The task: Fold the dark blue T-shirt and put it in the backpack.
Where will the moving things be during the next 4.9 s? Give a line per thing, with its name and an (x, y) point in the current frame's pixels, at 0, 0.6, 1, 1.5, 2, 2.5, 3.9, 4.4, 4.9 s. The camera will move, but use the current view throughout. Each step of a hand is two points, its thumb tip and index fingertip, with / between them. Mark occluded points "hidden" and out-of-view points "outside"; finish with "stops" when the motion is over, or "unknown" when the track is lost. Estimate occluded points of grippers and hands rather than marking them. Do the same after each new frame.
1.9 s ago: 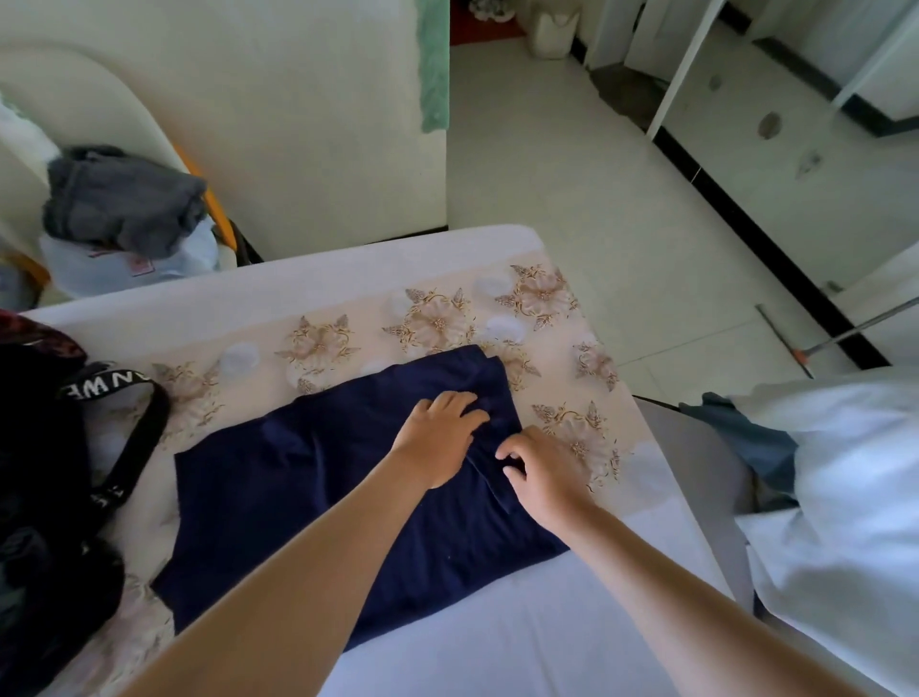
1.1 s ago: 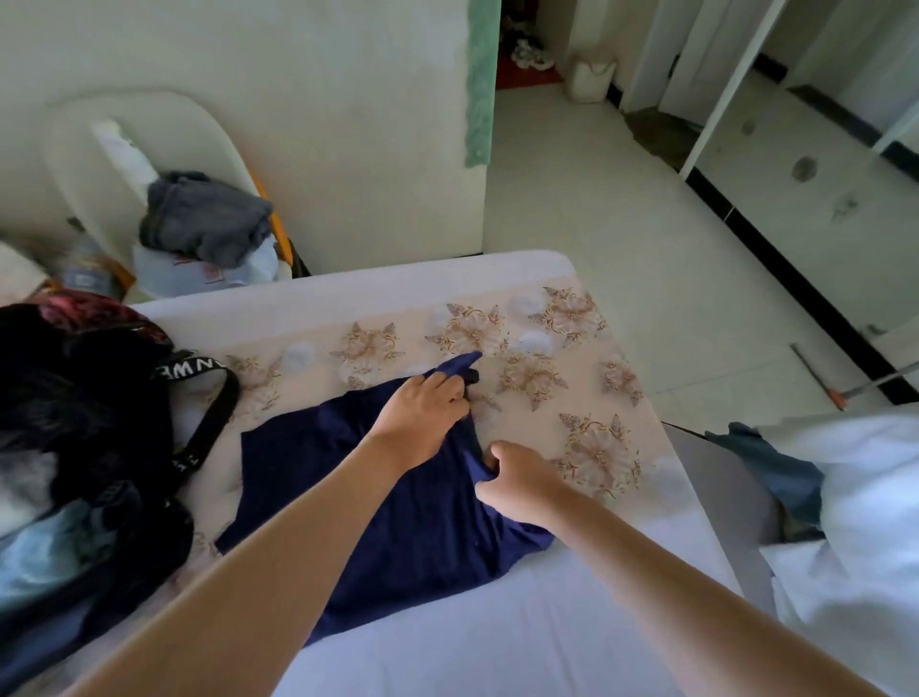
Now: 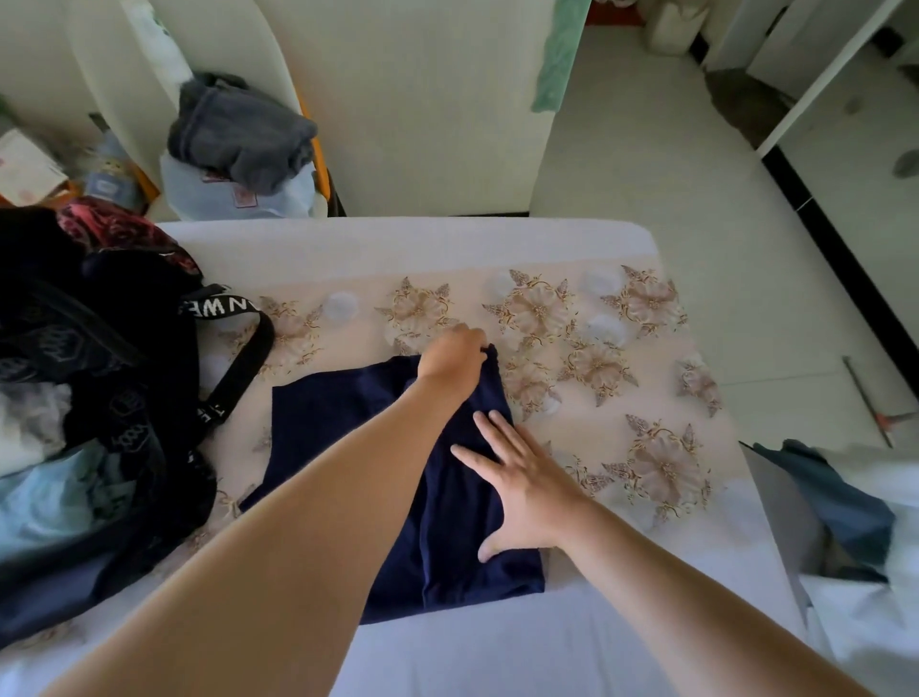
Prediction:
dark blue T-shirt: (428, 496) (394, 495) (409, 553) (399, 563) (381, 560) (362, 583) (428, 554) (442, 540) (404, 556)
left hand: (478, 347)/(476, 344) (423, 491)/(406, 441) (387, 578)/(379, 523) (233, 545)/(249, 491) (221, 510)/(213, 510) (221, 519)/(228, 517) (386, 601)/(376, 515) (380, 568)/(384, 521) (251, 541)/(265, 499)
right hand: (477, 553)/(455, 438) (449, 546)/(458, 451) (455, 587)/(472, 514) (288, 510)/(272, 485) (308, 508)/(266, 444) (241, 490)/(242, 496) (457, 486)/(460, 452) (424, 459)/(437, 435) (355, 439)/(354, 435)

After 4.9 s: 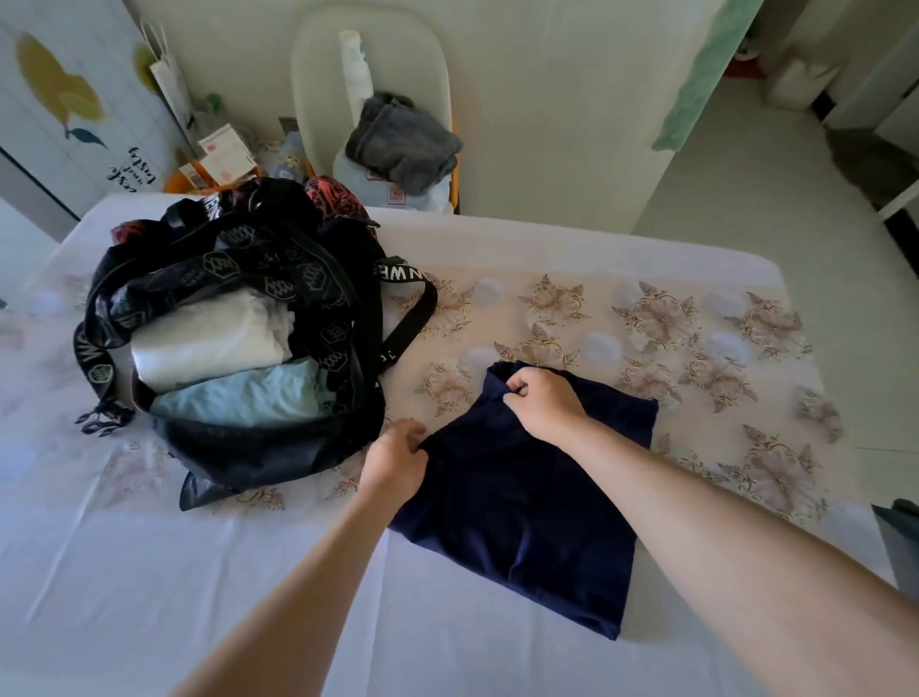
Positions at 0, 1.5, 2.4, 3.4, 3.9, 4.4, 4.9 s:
dark blue T-shirt: (538, 496) (585, 498) (577, 508) (599, 505) (591, 497) (604, 504) (575, 490)
left hand: (415, 457)/(425, 428) (539, 565)/(557, 530) (545, 630)/(548, 584) (596, 559)/(597, 510) (559, 556)/(572, 506) (580, 512)/(595, 475) (565, 468)/(518, 444)
right hand: (508, 392)/(505, 389) (623, 518)/(608, 470) (632, 618)/(595, 570) (638, 522)/(651, 482) (637, 559)/(618, 509) (629, 479)/(638, 434) (598, 483)/(592, 433)

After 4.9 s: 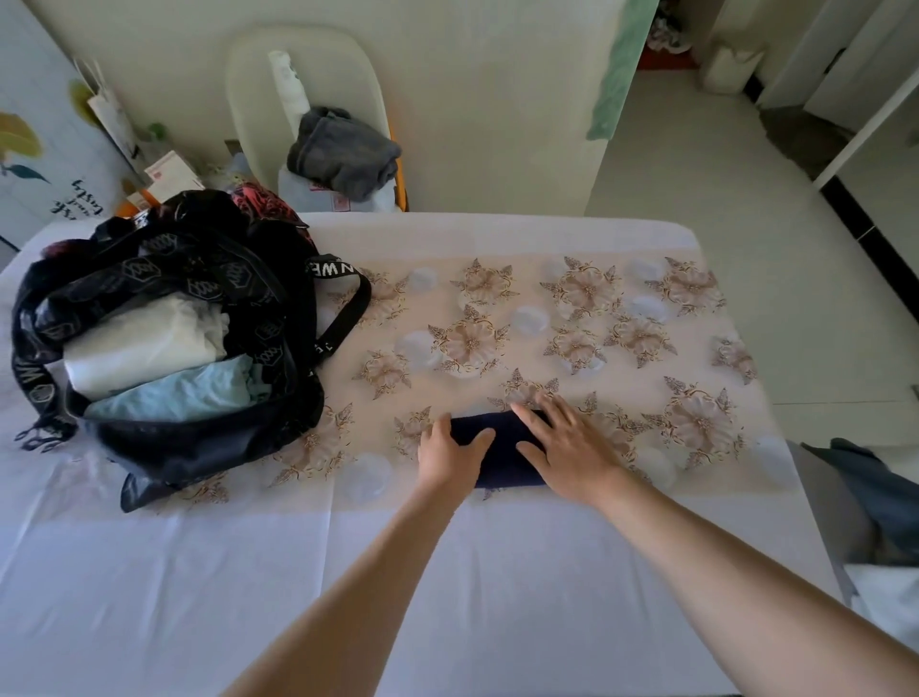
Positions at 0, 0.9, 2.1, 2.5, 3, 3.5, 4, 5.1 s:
dark blue T-shirt: (503, 450) (514, 505) (172, 337) (202, 340) (218, 318) (204, 310) (210, 316) (166, 310)
black backpack: (179, 345) (179, 345) (179, 345) (171, 351) (157, 340) (130, 329) (127, 320) (101, 320)
left hand: (490, 429)/(450, 415) (511, 552)/(501, 461) (118, 339)/(135, 299) (169, 278)/(188, 282) (190, 234)/(198, 241) (177, 221)/(189, 223) (184, 239)/(194, 236) (290, 270)/(310, 255)
right hand: (520, 439)/(516, 396) (521, 534)/(515, 477) (213, 323)/(235, 295) (239, 325)/(253, 307) (221, 369)/(238, 326) (206, 339)/(220, 286) (226, 348)/(227, 294) (339, 302)/(342, 294)

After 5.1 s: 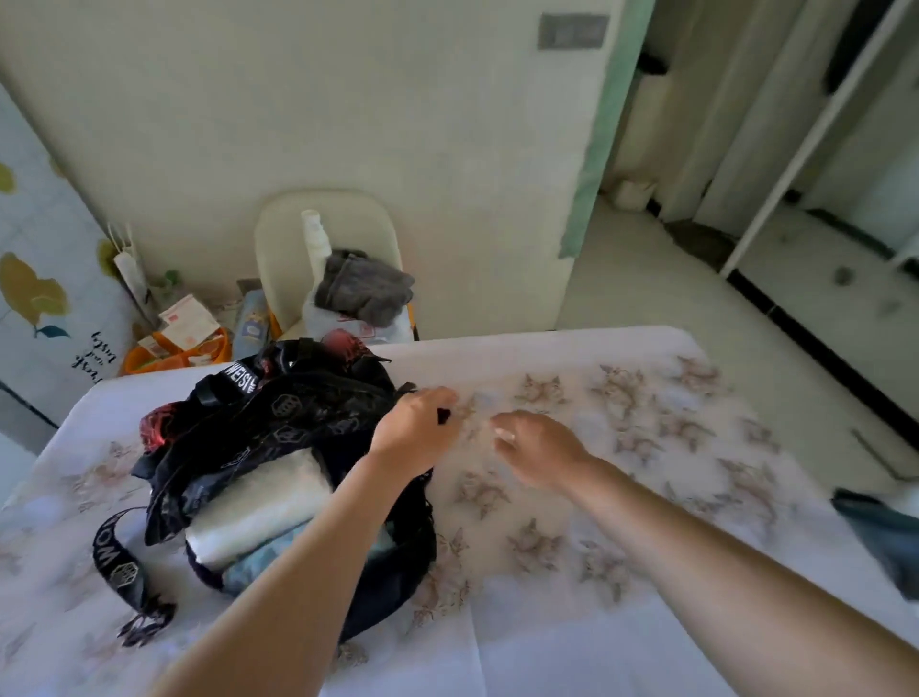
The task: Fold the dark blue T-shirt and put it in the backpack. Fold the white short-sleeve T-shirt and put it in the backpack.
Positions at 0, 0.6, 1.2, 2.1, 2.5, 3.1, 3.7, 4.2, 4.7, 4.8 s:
left hand: (455, 413)/(460, 396) outside outside outside outside outside outside outside outside outside
right hand: (497, 435)/(486, 426) outside outside outside outside outside outside outside outside outside

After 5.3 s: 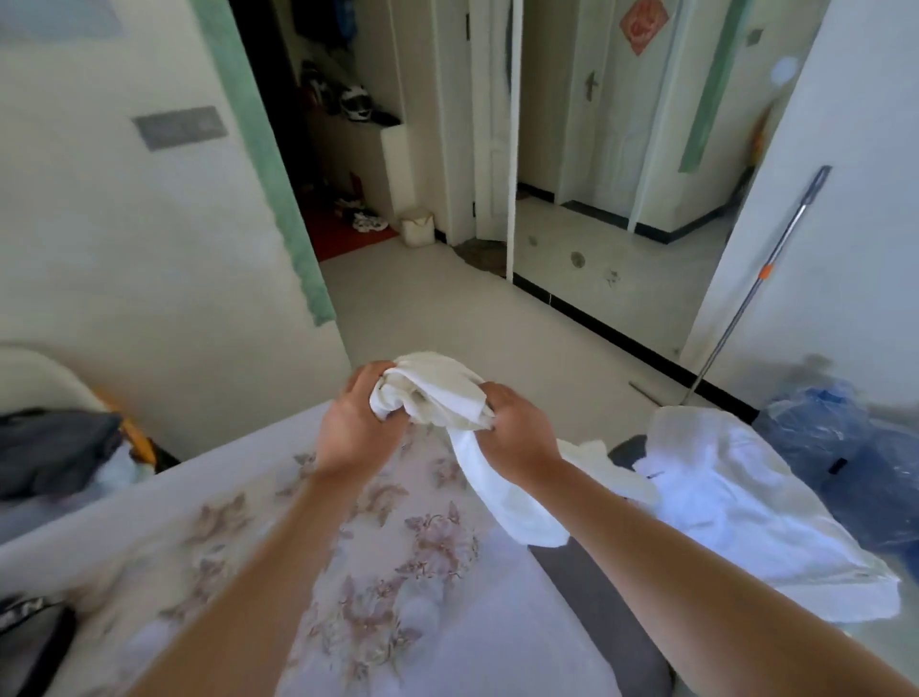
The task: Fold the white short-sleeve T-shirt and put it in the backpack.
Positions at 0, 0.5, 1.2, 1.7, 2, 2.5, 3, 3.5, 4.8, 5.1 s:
white short-sleeve T-shirt: (481, 446) (340, 608) (333, 606) (302, 567) (305, 561) (225, 643) (230, 642) (214, 648) (184, 690) outside
left hand: (404, 404)/(401, 371) (203, 634)/(216, 580) (236, 531)/(257, 527) (275, 609)/(271, 577) (266, 639)/(278, 626) (127, 662)/(162, 621) outside outside outside outside
right hand: (490, 424)/(471, 387) (324, 610)/(326, 562) (305, 549)/(323, 552) (285, 558)/(290, 501) (320, 613)/(333, 581) (265, 660)/(258, 638) (350, 584)/(332, 580) outside (82, 622)/(77, 622) (95, 536)/(103, 532)

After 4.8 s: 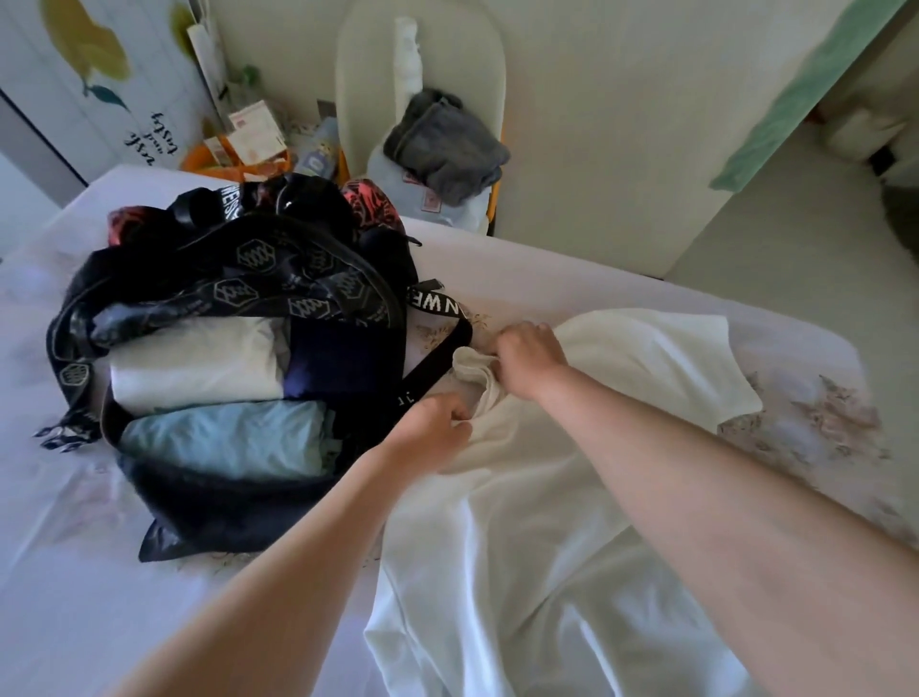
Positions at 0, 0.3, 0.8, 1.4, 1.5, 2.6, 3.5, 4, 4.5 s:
white short-sleeve T-shirt: (560, 503) (570, 511) (693, 568) outside hidden hidden (685, 481) (641, 483) (623, 459)
left hand: (463, 423)/(464, 424) (474, 384)/(475, 367) (676, 307)/(649, 298) unknown
right hand: (496, 355)/(485, 347) (597, 307)/(599, 306) outside unknown

